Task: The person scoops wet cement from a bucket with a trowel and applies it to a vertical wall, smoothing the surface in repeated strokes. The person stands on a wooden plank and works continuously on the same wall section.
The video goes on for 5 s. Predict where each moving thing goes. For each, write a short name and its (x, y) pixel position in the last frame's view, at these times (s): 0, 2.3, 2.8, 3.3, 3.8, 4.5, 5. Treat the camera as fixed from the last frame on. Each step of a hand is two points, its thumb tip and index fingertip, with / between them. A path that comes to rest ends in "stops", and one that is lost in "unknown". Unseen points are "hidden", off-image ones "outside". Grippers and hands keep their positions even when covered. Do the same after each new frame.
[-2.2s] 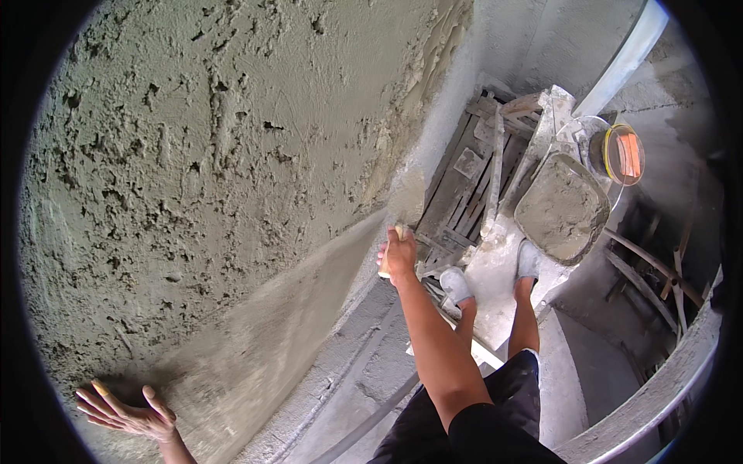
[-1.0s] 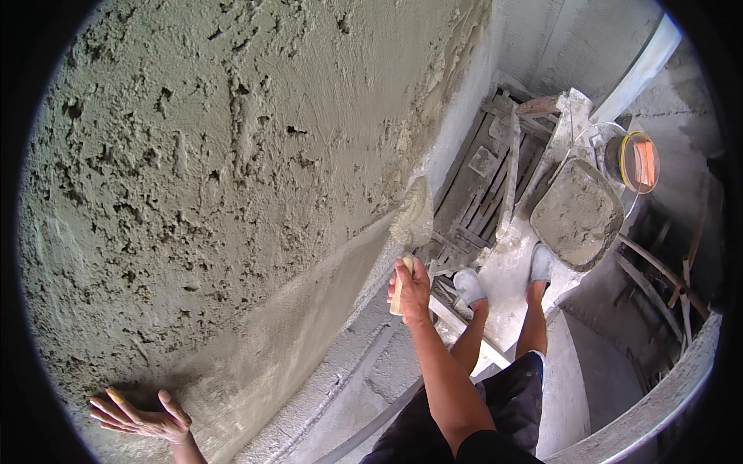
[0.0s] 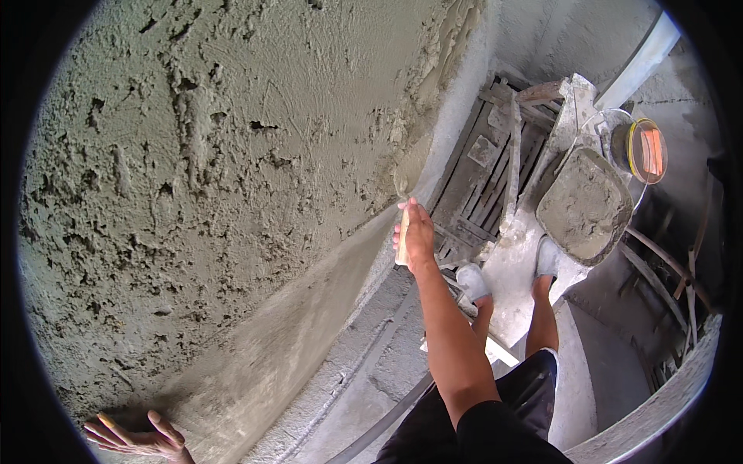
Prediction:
pointed trowel with pale handle: (404, 206) (446, 142) (421, 138) (429, 119) (443, 163) (476, 255) (601, 221)
right hand: (414, 200)/(399, 210) (432, 148)/(440, 148) (409, 149)/(412, 153) (408, 136)/(429, 134) (440, 163)/(431, 174) (477, 285)/(485, 276) (601, 234)/(608, 229)

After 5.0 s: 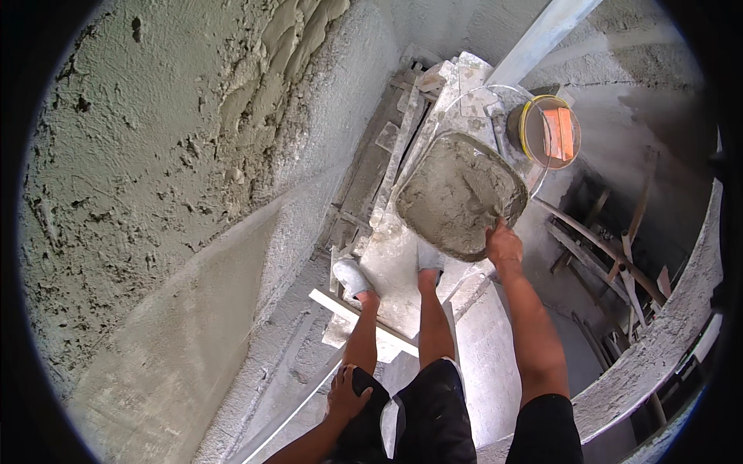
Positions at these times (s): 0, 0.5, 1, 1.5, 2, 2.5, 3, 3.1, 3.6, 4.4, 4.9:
pointed trowel with pale handle: (490, 211) (487, 217) (474, 242) (466, 241) (463, 211) (461, 199) (502, 192) (486, 192) (518, 231) (490, 240) (471, 228)
left hand: (371, 390)/(349, 365) (378, 387)/(357, 363) (377, 387)/(357, 362) (374, 384)/(353, 359) (382, 382)/(366, 356) (384, 378)/(375, 350) (376, 374)/(368, 346) stops
right hand: (489, 227)/(500, 220) (494, 234)/(498, 232) (471, 255)/(474, 261) (456, 250)/(458, 255) (468, 237)/(477, 223) (456, 212)/(463, 213) (492, 202)/(490, 206) (472, 202)/(475, 201) (493, 239)/(494, 243) (469, 254)/(477, 261) (446, 237)/(447, 242)

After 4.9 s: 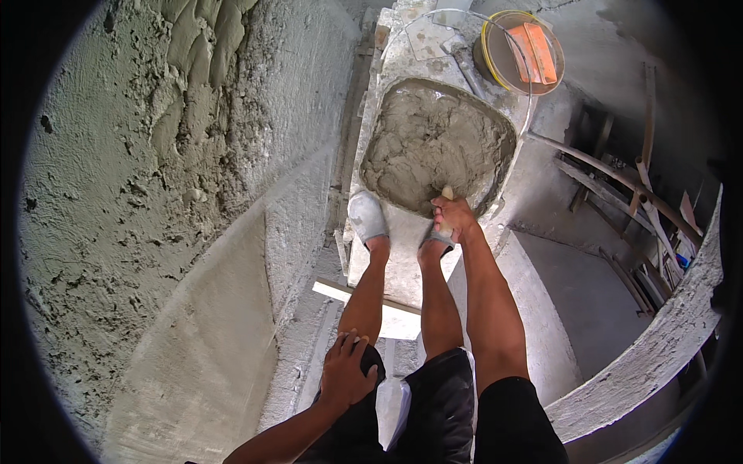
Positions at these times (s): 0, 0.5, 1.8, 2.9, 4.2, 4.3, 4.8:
pointed trowel with pale handle: (447, 187) (447, 169) (473, 167) (473, 167) (476, 191) (491, 169) (425, 188)
orange plastering float: (532, 53) (532, 53) (548, 55) (424, 208) (534, 52) stops
left hand: (375, 369)/(364, 338) (370, 364)/(359, 334) (390, 364)/(374, 334) stops
right hand: (433, 201)/(435, 206) (435, 196)/(447, 186) (552, 79)/(558, 78) (438, 194)/(444, 190) (490, 207)/(501, 198) (491, 191)/(498, 184) (430, 201)/(438, 203)

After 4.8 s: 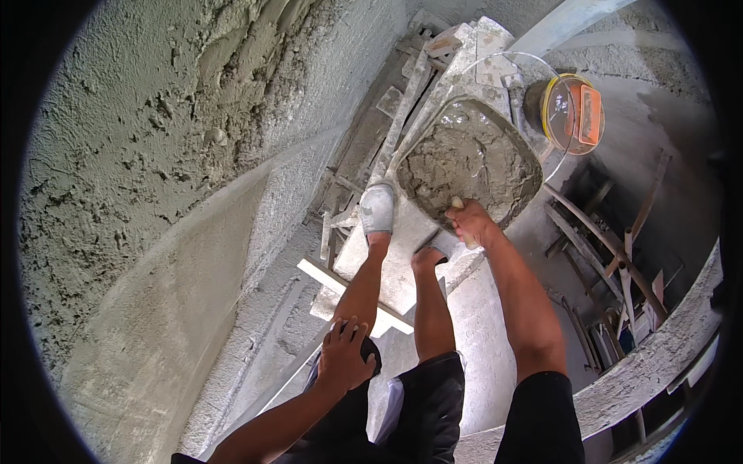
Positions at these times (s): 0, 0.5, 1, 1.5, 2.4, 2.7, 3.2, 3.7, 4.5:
pointed trowel with pale handle: (449, 201) (503, 214) (438, 209) (483, 189) (455, 208) (458, 221) (418, 190) (481, 223) (469, 228)
right hand: (448, 213)/(451, 217) (504, 229)/(517, 222) (445, 212)/(454, 226) (487, 191)/(488, 216) (454, 211)/(467, 226) (467, 241)/(479, 239) (419, 196)/(431, 208) (487, 230)/(494, 225) (473, 239)/(479, 224)

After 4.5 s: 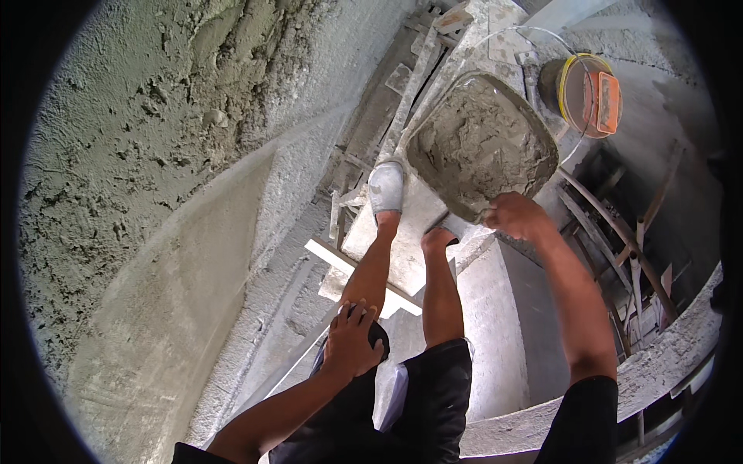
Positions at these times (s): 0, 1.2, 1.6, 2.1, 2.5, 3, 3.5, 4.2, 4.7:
pointed trowel with pale handle: (482, 210) (487, 201) (485, 195) (506, 206) (487, 192) (495, 182) (485, 185) (513, 196) (496, 181)
right hand: (485, 221)/(492, 205) (498, 204)/(502, 200) (490, 198)/(499, 192) (514, 215)/(519, 215) (496, 194)/(498, 196) (498, 200)/(499, 198) (492, 190)/(500, 179) (505, 204)/(512, 200) (501, 202)/(503, 191)

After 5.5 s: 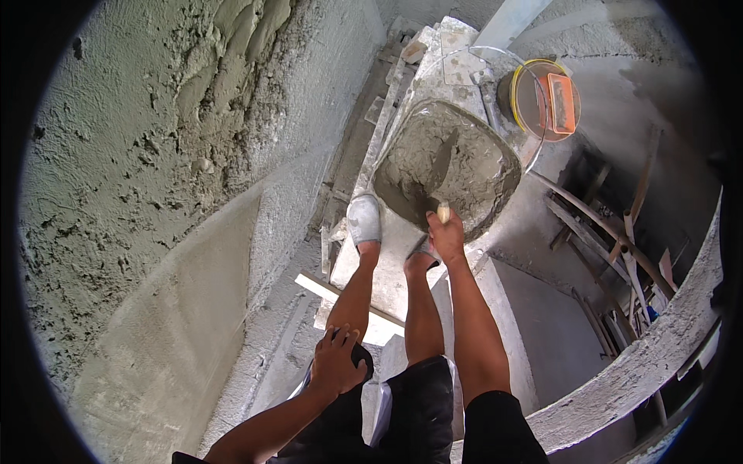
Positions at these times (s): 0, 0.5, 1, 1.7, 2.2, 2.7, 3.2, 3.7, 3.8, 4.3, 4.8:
pointed trowel with pale handle: (441, 201) (472, 181) (437, 174) (447, 195) (456, 189) (455, 198) (426, 198) (444, 186) (441, 187) (436, 177) (485, 202)
right hand: (428, 211)/(434, 219) (455, 200)/(464, 202) (441, 192)/(449, 189) (445, 217)/(459, 213) (455, 212)/(462, 216) (455, 195)/(457, 201) (409, 217)/(421, 213) (429, 185)/(431, 188) (427, 190)/(427, 193) (421, 194)/(429, 191) (469, 207)/(468, 211)

